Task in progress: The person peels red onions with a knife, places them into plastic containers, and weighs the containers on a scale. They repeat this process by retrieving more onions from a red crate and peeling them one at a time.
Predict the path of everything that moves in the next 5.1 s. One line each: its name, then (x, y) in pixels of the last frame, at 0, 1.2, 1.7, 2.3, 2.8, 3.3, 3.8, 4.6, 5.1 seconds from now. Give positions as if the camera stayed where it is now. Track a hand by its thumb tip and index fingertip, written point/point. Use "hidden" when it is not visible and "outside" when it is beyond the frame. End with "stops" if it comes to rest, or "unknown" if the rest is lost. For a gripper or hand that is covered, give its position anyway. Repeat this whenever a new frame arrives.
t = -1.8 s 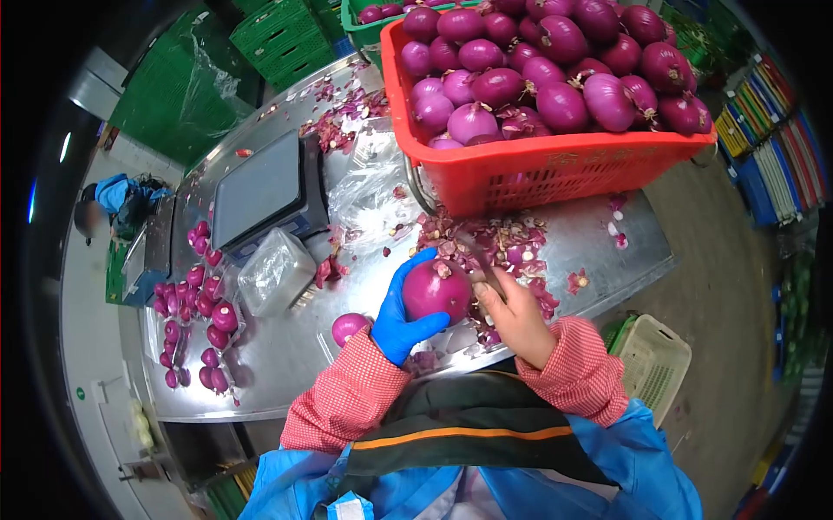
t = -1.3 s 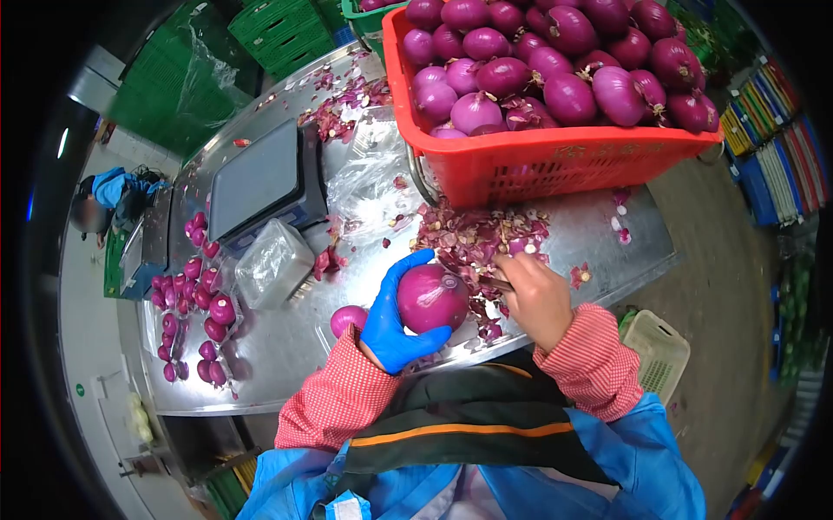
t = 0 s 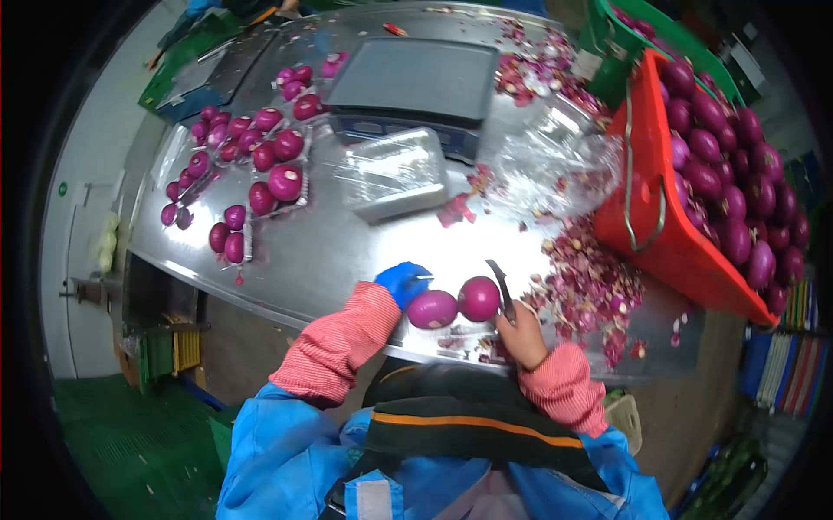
curved knife: (504, 292) (379, 223) (524, 287) (596, 308) (627, 327) (693, 295) (649, 317) (613, 337) (629, 314)
oval red onion: (432, 309) hidden (265, 239) stops
red onion: (479, 299) (298, 238) stops
red onion: hidden hidden hidden (752, 137) (730, 186) (682, 256) (621, 339) (585, 311) (574, 315)
clear plastic tray: (453, 318) hidden hidden hidden hidden hidden (302, 252) stops
clear plastic tray: (393, 169) (393, 169) (375, 142) (482, 300) stops
left hand: (424, 284)/(426, 276) (351, 132)/(336, 77) (387, 178)/(392, 163) (705, 153)/(744, 136) (715, 130)/(723, 110) (691, 272)/(680, 218) (632, 367)/(643, 301) (607, 353)/(609, 287) (607, 358)/(607, 292)
right hand: (497, 315)/(500, 307) (396, 237)/(399, 206) (511, 295)/(513, 292) (589, 314)/(590, 305) (621, 331)/(622, 326) (688, 320)/(699, 304) (647, 321)/(656, 301) (635, 344)/(646, 323) (615, 329)/(634, 295)

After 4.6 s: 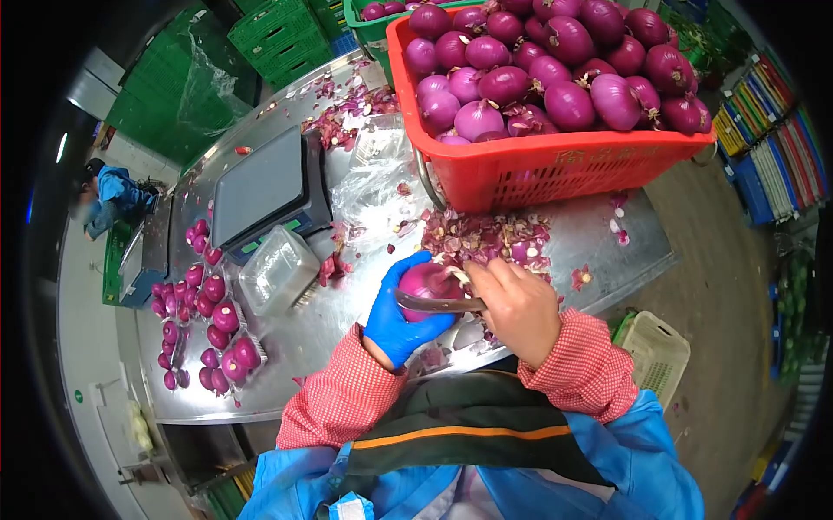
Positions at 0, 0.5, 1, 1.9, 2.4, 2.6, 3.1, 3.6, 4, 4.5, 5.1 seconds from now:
curved knife: (445, 304) (460, 271) (458, 272) (544, 254) (453, 250) (479, 252) (513, 244) (457, 290) (495, 287) (447, 294) (419, 305)
red onion: (429, 292) (426, 301) (378, 319) (364, 312) (364, 312) (364, 312) (364, 312) (364, 312) (364, 312) (364, 312) (377, 317)
red onion: hidden hidden (468, 13) (470, 55) (441, 247) (440, 281) (471, 266) (451, 285) (446, 292) (385, 337) (394, 344)
left hand: (452, 321)/(426, 261) (448, 327)/(423, 267) (387, 313)/(392, 270) (479, 82)/(468, 41) (452, 273)/(447, 216) (445, 301)/(444, 249) (470, 305)/(452, 233) (464, 314)/(446, 257) (459, 329)/(440, 265) (384, 353)/(380, 315) (353, 314)/(353, 305)
right hand: (486, 294)/(474, 269) (452, 293)/(456, 250) (461, 290)/(459, 275) (534, 256)/(532, 251) (497, 259)/(487, 228) (496, 261)/(489, 237) (495, 267)/(479, 264) (491, 288)/(486, 261) (493, 294)/(491, 259) (447, 315)/(449, 301) (420, 331)/(422, 324)

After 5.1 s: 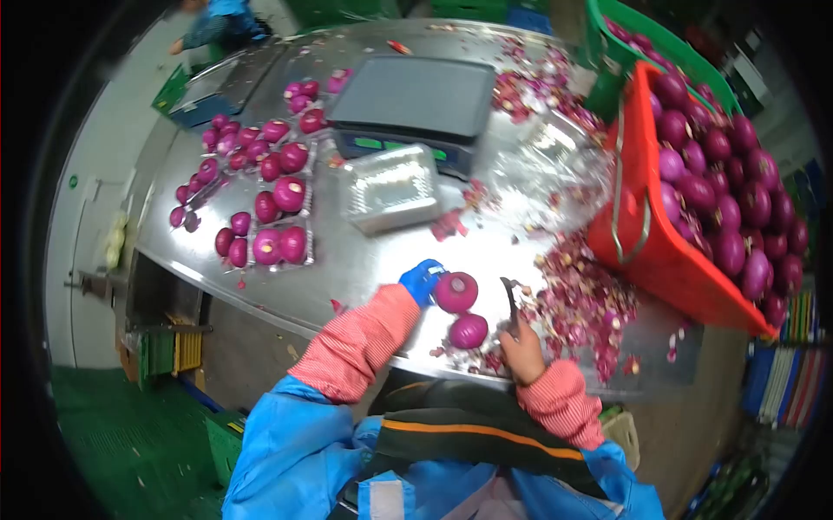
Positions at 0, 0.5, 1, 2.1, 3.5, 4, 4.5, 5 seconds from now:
curved knife: (512, 309) (432, 235) (376, 209) (465, 311) (666, 300) (641, 328) (630, 325) (601, 345)
red onion: (454, 291) (302, 189) (215, 208) hidden hidden hidden hidden hidden
red onion: (469, 331) (333, 189) (226, 184) hidden hidden hidden hidden hidden
red onion: (669, 90) (669, 90) (669, 90) (669, 90) (660, 262) (608, 319) (599, 322) (580, 334)
clear plastic tray: (461, 312) (310, 194) (223, 199) hidden hidden hidden hidden hidden
left hand: (438, 276)/(441, 267) (276, 200)/(278, 193) (225, 226)/(216, 221) (418, 83)/(431, 56) (663, 291)/(664, 232) (617, 341)/(618, 287) (600, 355)/(606, 284) (583, 364)/(586, 305)
right hand: (500, 334)/(501, 327) (430, 258)/(434, 244) (403, 214)/(400, 200) (480, 328)/(494, 319) (674, 325)/(689, 303) (633, 337)/(649, 318) (624, 337)/(607, 330) (613, 352)/(628, 329)

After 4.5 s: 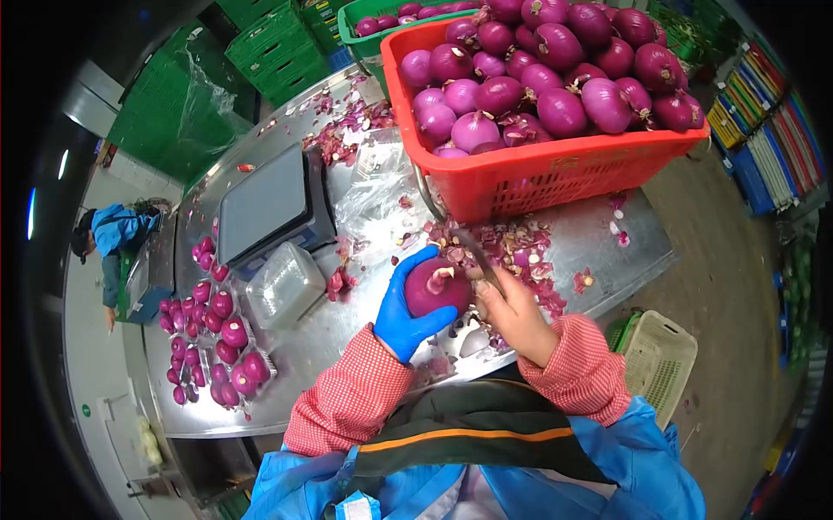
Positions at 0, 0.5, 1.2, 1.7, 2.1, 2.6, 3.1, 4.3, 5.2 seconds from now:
curved knife: (484, 266) (469, 302) (390, 343) (456, 278) (478, 283) (470, 300) (554, 295) (468, 294) (489, 296)
red onion: (437, 289) (431, 310) (403, 321) (420, 311) (417, 305) (371, 339) stops
light purple onion: (605, 105) (605, 105) (605, 105) (605, 105) (605, 105) (605, 105) (615, 113) (448, 309) (457, 294)
left hand: (456, 316)/(429, 252) (449, 333)/(429, 281) (429, 342)/(395, 295) (420, 323)/(411, 274) (436, 321)/(408, 268) (398, 305)/(390, 255) (617, 136)/(609, 75) (471, 338)/(438, 268) (475, 323)/(447, 259)
right hand: (478, 283)/(470, 285) (491, 299)/(484, 272) (420, 320)/(423, 320) (457, 290)/(459, 277) (496, 292)/(495, 284) (485, 312)/(486, 299) (557, 306)/(556, 299) (509, 290)/(498, 267) (502, 303)/(504, 281)

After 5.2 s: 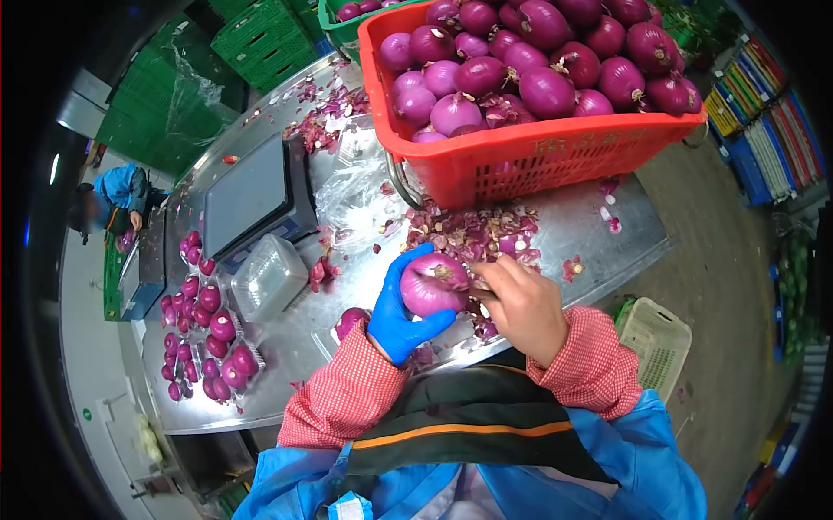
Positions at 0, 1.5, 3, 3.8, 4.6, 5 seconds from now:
curved knife: (466, 289) hidden (263, 301) (371, 340) (493, 308) (581, 234)
red onion: (351, 324) (351, 324) (188, 310) hidden hidden hidden
light purple onion: (433, 286) (352, 321) (200, 290) hidden hidden hidden
dark red onion: (543, 25) (543, 25) (543, 25) (543, 25) outside (514, 142)
clear plastic tray: (331, 343) (321, 345) (194, 304) hidden hidden hidden
clear plastic tray: hidden (257, 279) (209, 290) (275, 326) stops
left hand: (452, 317)/(423, 249) (317, 357)/(311, 341) (187, 312)/(192, 315) (400, 140)/(406, 81) (601, 18)/outside (525, 187)/(519, 92)
right hand: (480, 295)/(482, 273) (368, 335)/(366, 303) (272, 291)/(264, 285) (396, 341)/(393, 322) (507, 319)/(510, 305) (570, 245)/(568, 241)

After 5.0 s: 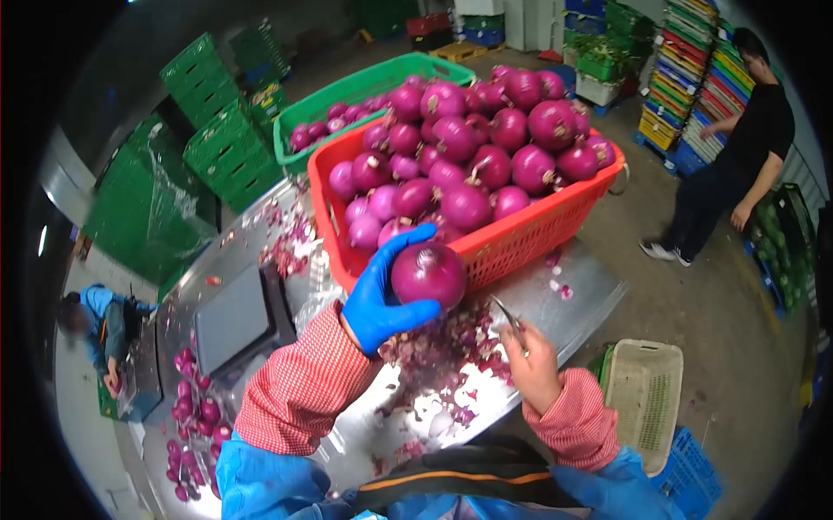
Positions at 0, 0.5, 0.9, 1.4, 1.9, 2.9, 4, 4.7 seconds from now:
curved knife: (512, 324) (429, 342) (401, 372) (390, 374) (411, 373) (496, 319) (435, 383) (442, 341)
dark red onion: (428, 277) (383, 380) (355, 407) (357, 408) (347, 436) (347, 436) hidden hidden
large red onion: (442, 104) (442, 104) (442, 104) (442, 104) (442, 104) (413, 267) (397, 390) (412, 367)
left hand: (437, 314)/(427, 231) (372, 377)/(379, 340) (369, 419)/(361, 381) (371, 427)/(356, 383) (348, 407)/(332, 381) (403, 284)/(412, 227) (414, 415)/(385, 354) (420, 400)/(380, 342)
right hand: (502, 336)/(502, 332) (413, 370)/(409, 361) (396, 398)/(395, 389) (387, 401)/(381, 391) (413, 392)/(409, 387) (490, 336)/(487, 326) (421, 391)/(421, 377) (428, 367)/(415, 353)

